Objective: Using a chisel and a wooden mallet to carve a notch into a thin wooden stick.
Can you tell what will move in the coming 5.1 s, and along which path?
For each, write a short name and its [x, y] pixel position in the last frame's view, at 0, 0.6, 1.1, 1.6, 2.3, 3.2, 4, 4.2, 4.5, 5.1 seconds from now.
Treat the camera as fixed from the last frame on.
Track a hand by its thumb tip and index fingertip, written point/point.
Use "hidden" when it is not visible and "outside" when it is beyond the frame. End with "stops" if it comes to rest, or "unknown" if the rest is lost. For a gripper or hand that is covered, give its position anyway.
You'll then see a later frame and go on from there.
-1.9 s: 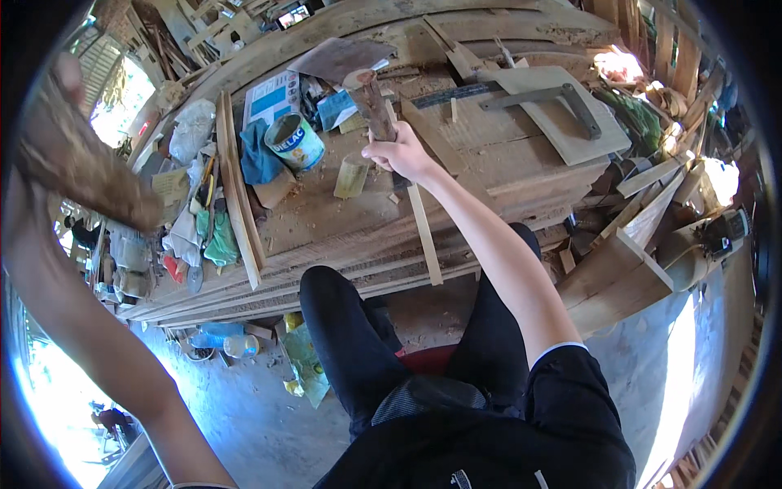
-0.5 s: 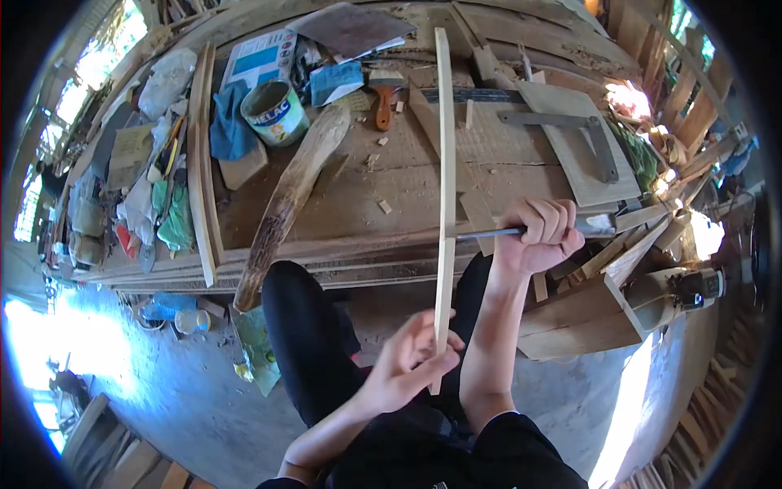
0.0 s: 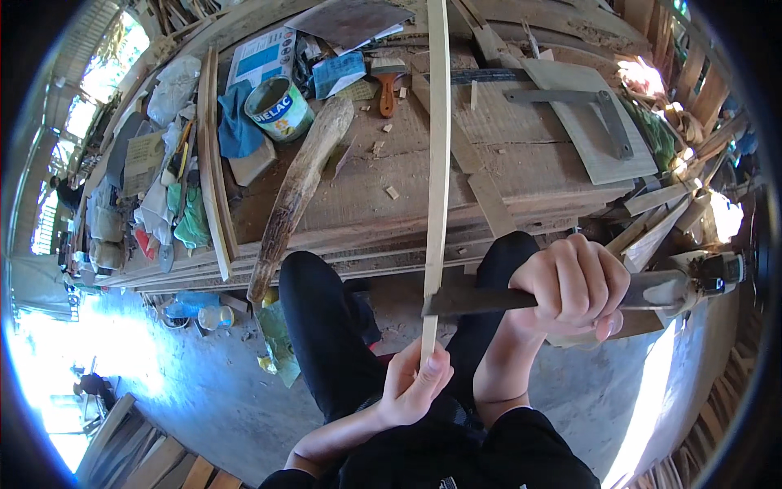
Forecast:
wooden-handled chisel: [568, 295] [526, 277] [527, 269] [551, 233] [545, 216] [454, 122] [432, 125] [433, 124] [430, 127] [426, 135]
thin pale wooden stick: [439, 177] [421, 162] [416, 223] [400, 223] [405, 212] [423, 213] stops
left hand: [434, 358]/[440, 372] [419, 286]/[418, 302] [416, 288]/[409, 317] [401, 284]/[406, 301] [409, 265]/[424, 282] [429, 263]/[439, 285] [431, 260]/[440, 279] stops
right hand: [600, 332]/[593, 309] [480, 298]/[502, 286] [491, 282]/[502, 272] [529, 218]/[535, 232] [517, 200]/[526, 219] [410, 139]/[430, 147] [391, 139]/[407, 146] [392, 139]/[412, 147] [387, 146]/[402, 149] [384, 160]/[404, 164]

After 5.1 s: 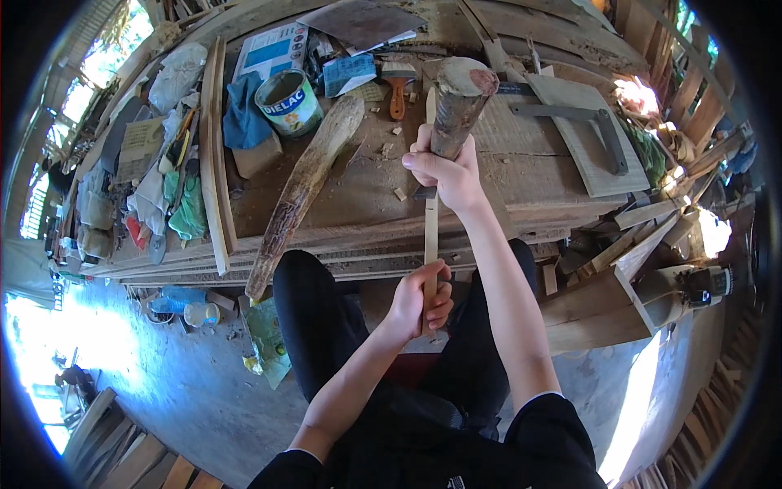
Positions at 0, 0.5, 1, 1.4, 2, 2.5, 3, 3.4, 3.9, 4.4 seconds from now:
rough wooden club mallet: [304, 188] [304, 188] [304, 188] [304, 188] [304, 188] [304, 188] [304, 188] [299, 175] hidden [201, 19]
wooden-handled chisel: [447, 139] [438, 130] [442, 130] [439, 131] [440, 131] [441, 131] [447, 130] [431, 125] [425, 124] [400, 128]
left hand: [438, 261]/[447, 278] [436, 262]/[444, 279] [438, 261]/[444, 278] [439, 261]/[443, 278] [439, 261]/[441, 278] [441, 261]/[441, 280] [371, 227]/[348, 220] [314, 185]/[283, 178] unknown
right hand: [405, 159]/[424, 166] [399, 155]/[416, 156] [403, 153]/[420, 154] [401, 156]/[417, 157] [402, 158]/[420, 156] [402, 159]/[418, 157] [406, 157]/[425, 158] [395, 152]/[412, 154] [391, 153]/[407, 153] [379, 163]/[383, 155]

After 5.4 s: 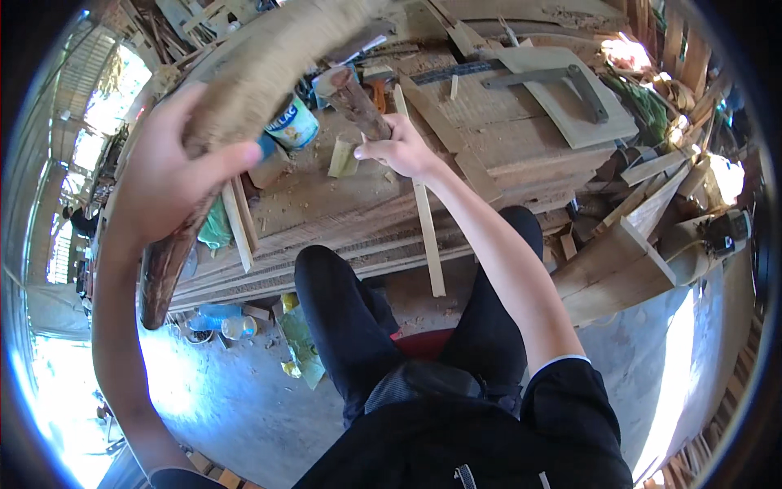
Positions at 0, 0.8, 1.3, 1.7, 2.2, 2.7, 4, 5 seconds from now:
rough wooden club mallet: [226, 122] [98, 159] [46, 189] [247, 148] [311, 188] [295, 186] stops
wooden-handled chisel: [371, 122] [376, 111] [369, 118] [388, 117] [482, 130] [479, 150] [514, 184] [379, 108]
thin pale wooden stick: [420, 193] [420, 193] [420, 193] [420, 193] [419, 187] [399, 188] [394, 197] [395, 184]
right hand: [357, 153]/[358, 145] [354, 147]/[365, 141] [357, 148]/[369, 145] [372, 147]/[383, 142] [478, 116]/[489, 128] [493, 133]/[495, 147] [488, 181]/[502, 189] [352, 136]/[370, 138]

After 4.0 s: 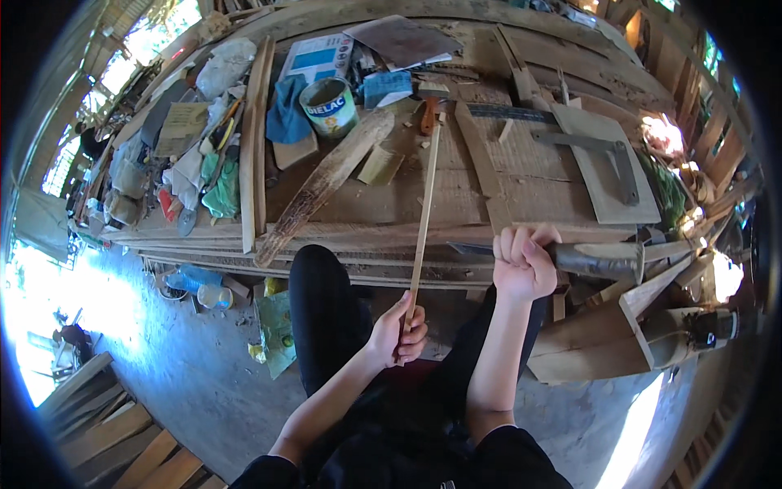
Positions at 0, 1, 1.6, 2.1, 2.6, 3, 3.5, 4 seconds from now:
rough wooden club mallet: [324, 181] [324, 181] [324, 181] [324, 181] [324, 181] [323, 178] [291, 76] [227, 64]
wooden-handled chisel: [550, 256] [442, 137] [438, 138] [440, 139] [438, 142] [436, 140] [432, 135] [435, 133]
left hand: [405, 292]/[411, 327] [419, 248]/[429, 282] [420, 249]/[430, 282] [420, 250]/[430, 282] [383, 234]/[371, 235] [329, 195]/[304, 182] [334, 100]/[296, 75] [297, 57]/[283, 39]
right hand: [529, 246]/[536, 255] [406, 155]/[424, 163] [402, 158]/[420, 166] [403, 160]/[420, 168] [403, 163]/[421, 169] [401, 163]/[421, 167] [398, 160]/[417, 160] [401, 155]/[419, 158]

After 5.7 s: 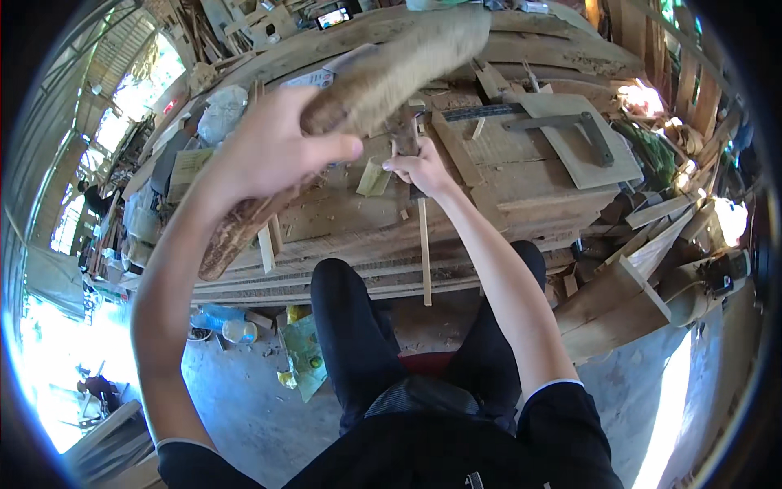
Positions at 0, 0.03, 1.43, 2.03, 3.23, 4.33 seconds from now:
rough wooden club mallet: [330, 122] [309, 104] hidden [343, 190] stops
wooden-handled chisel: [409, 149] [406, 143] [401, 131] [394, 130] [348, 198] [369, 172]
thin pale wooden stick: [423, 210] [423, 210] [423, 210] [414, 206] [411, 173] [412, 215]
left hand: [347, 134]/[323, 112] [338, 117]/[315, 98] [420, 94]/[411, 89] [395, 63]/[385, 75] [294, 171]/[296, 175] [369, 143]/[364, 148]
right hand: [383, 162]/[397, 161] [384, 161]/[399, 159] [404, 175]/[422, 160] [398, 259]/[402, 274] [408, 264]/[415, 272] [403, 263]/[407, 280]

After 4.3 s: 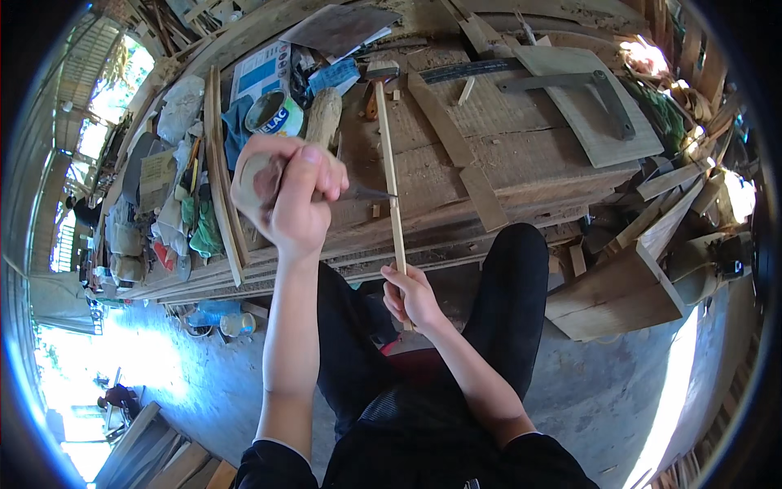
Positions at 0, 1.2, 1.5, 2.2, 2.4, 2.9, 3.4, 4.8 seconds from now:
rough wooden club mallet: [321, 128] [321, 128] [288, 197] [88, 267] [104, 248] [148, 235] [193, 190] [319, 183]
wooden-handled chisel: [312, 187] [370, 131] [370, 128] [361, 130] [355, 131] [375, 131] [350, 141] [397, 123]
thin pale wooden stick: [393, 204] [401, 209] [401, 209] [401, 209] [401, 209] [401, 209] [401, 209] [411, 203]
left hand: [307, 146]/[301, 155] [336, 160]/[304, 142] [323, 193]/[299, 197] [187, 287]/[151, 215] [201, 274]/[164, 204] [199, 251]/[176, 181] [183, 262]/[150, 174] [420, 257]/[428, 257]
right hand: [385, 264]/[392, 284] [349, 159]/[363, 163] [339, 156]/[358, 161] [338, 166]/[341, 163] [334, 166]/[338, 162] [348, 160]/[368, 159] [331, 171]/[339, 167] [362, 155]/[384, 154]

